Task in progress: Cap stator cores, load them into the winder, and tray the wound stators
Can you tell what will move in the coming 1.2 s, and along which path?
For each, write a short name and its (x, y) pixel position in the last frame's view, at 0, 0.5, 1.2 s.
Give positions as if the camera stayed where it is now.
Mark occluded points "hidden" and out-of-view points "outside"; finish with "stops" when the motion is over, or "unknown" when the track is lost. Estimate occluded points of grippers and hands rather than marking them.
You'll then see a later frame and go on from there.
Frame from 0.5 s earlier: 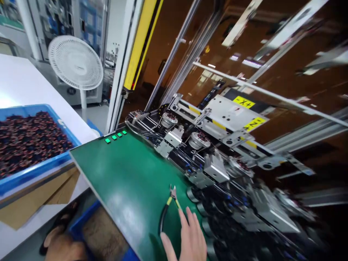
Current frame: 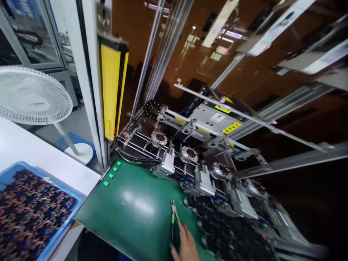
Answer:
wire cutters with black and yellow-green handles: (184, 218) (198, 213) (177, 132)

